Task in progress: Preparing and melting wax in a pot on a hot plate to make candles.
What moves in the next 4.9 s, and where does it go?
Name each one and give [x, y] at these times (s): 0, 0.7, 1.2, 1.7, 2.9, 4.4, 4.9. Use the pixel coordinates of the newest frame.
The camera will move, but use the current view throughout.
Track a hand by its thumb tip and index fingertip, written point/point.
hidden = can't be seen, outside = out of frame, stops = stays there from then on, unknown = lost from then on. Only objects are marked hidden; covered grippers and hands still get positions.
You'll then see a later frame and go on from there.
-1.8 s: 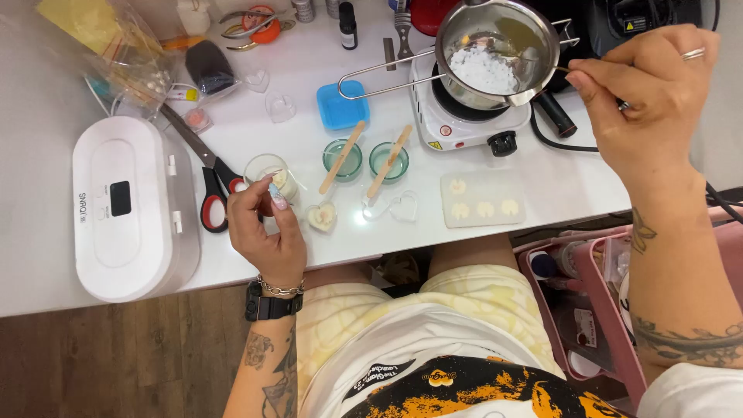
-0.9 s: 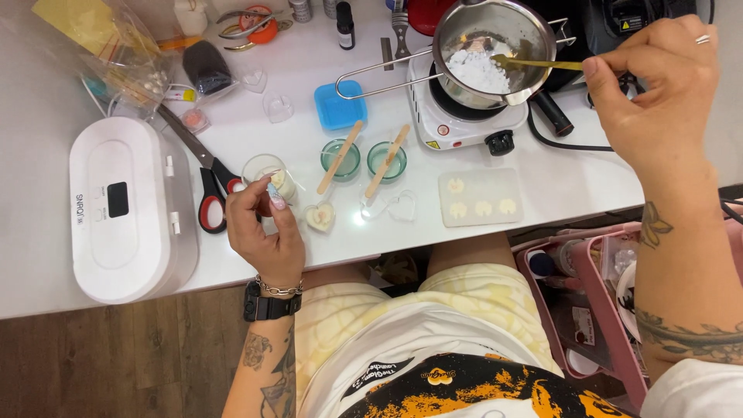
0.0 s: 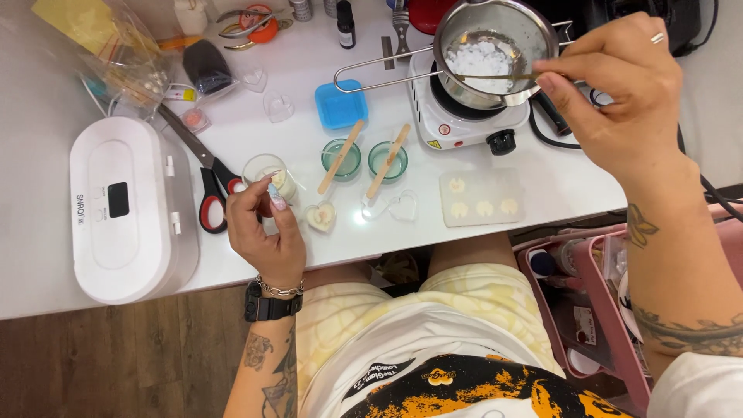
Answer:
long gold stirring spoon: [511, 77] [552, 73] [507, 73] [517, 50] [532, 76] [506, 56] [527, 83]
right hand: [553, 85]/[549, 73] [586, 63]/[587, 74] [550, 77]/[544, 71] [574, 67]/[558, 58] [564, 84]/[558, 82] [548, 75]/[542, 72] [567, 81]/[552, 80]

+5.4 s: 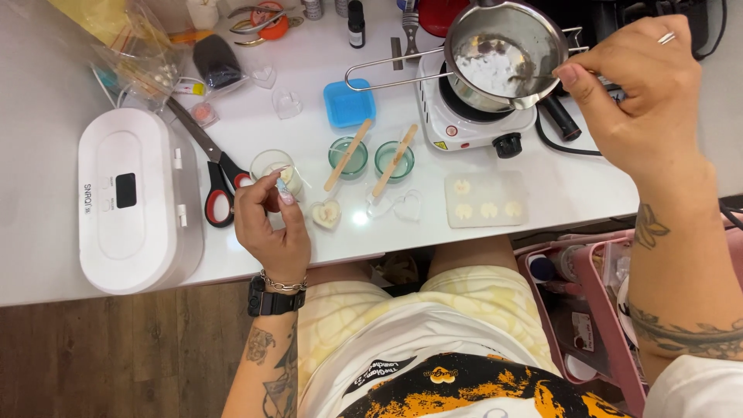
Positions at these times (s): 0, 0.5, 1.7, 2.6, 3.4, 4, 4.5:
long gold stirring spoon: [542, 77] [511, 65] [523, 64] [530, 58] [531, 49] [515, 81] [497, 65]
right hand: [581, 86]/[575, 82] [539, 74]/[539, 78] [568, 78]/[559, 74] [580, 65]/[568, 66] [569, 61]/[558, 58] [566, 94]/[556, 89] [532, 68]/[523, 70]

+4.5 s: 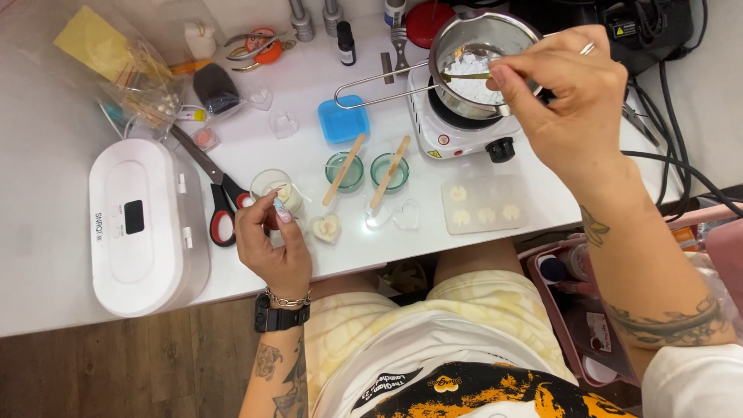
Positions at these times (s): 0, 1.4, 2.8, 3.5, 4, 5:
long gold stirring spoon: [475, 77] [519, 84] [497, 56] [488, 87] [521, 65] [519, 81]
right hand: [508, 78]/[500, 80] [573, 87]/[553, 84] [548, 66]/[533, 56] [529, 86]/[520, 90] [577, 75]/[572, 72] [557, 86]/[556, 89]

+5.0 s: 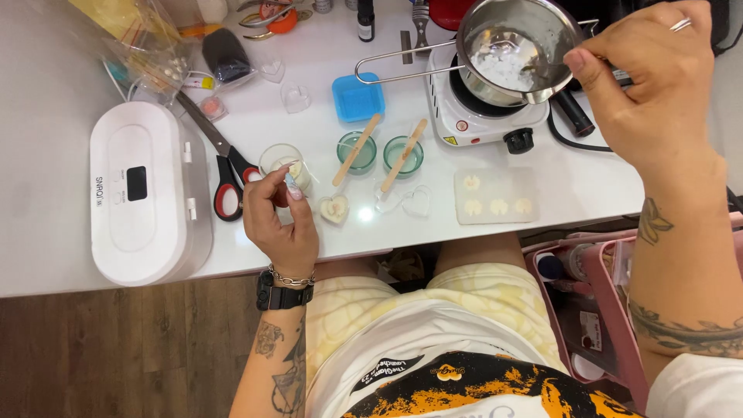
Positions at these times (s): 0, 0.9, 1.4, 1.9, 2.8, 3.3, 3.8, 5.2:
long gold stirring spoon: [554, 67] [547, 45] [547, 79] [530, 45] [526, 59] [553, 79] [536, 57] [545, 86]
right hand: [595, 76]/[593, 79] [596, 66]/[588, 66] [584, 79]/[571, 77] [581, 68]/[573, 63] [573, 68]/[560, 65] [600, 77]/[587, 81] [590, 64]/[568, 52] [583, 80]/[570, 84]

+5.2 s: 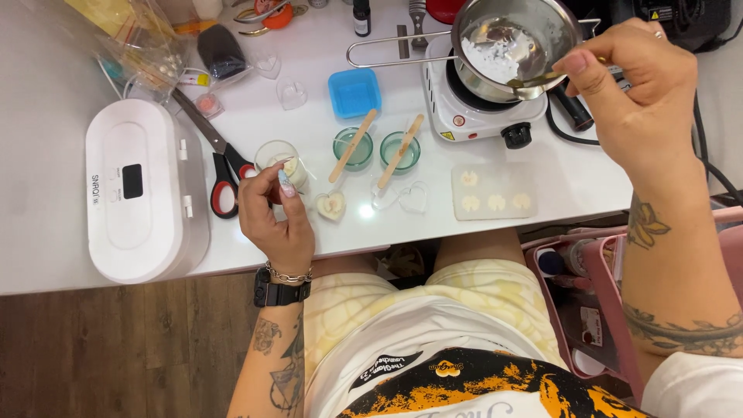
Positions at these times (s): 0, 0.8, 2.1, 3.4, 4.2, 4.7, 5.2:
long gold stirring spoon: [543, 79] [560, 56] [543, 30] [541, 71] [562, 61] [538, 34] [560, 65]
right hand: [583, 72]/[569, 77] [609, 63]/[598, 64] [597, 51]/[577, 41] [594, 73]/[577, 70] [597, 56]/[591, 62] [588, 63]/[574, 57] [620, 60]/[600, 63]

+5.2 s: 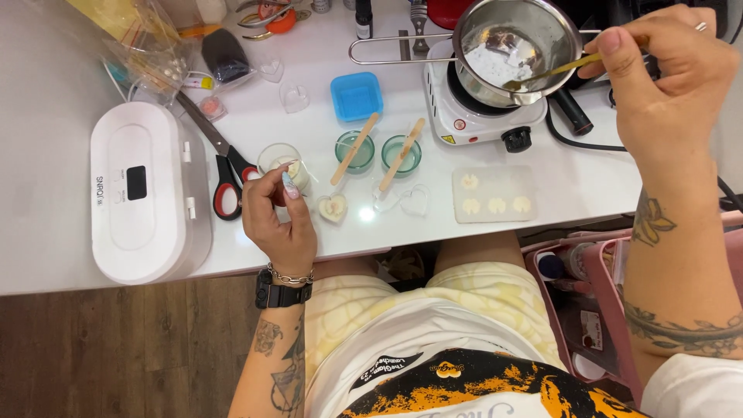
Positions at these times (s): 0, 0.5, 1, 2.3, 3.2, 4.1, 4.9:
long gold stirring spoon: [562, 69] [551, 59] [551, 46] [547, 70] [543, 58] [546, 64] [535, 75]
right hand: [621, 64]/[601, 67] [609, 70]/[591, 67] [601, 68]/[587, 62] [606, 71]/[582, 69] [596, 74]/[585, 71] [598, 80]/[592, 82] [585, 85]/[575, 90]

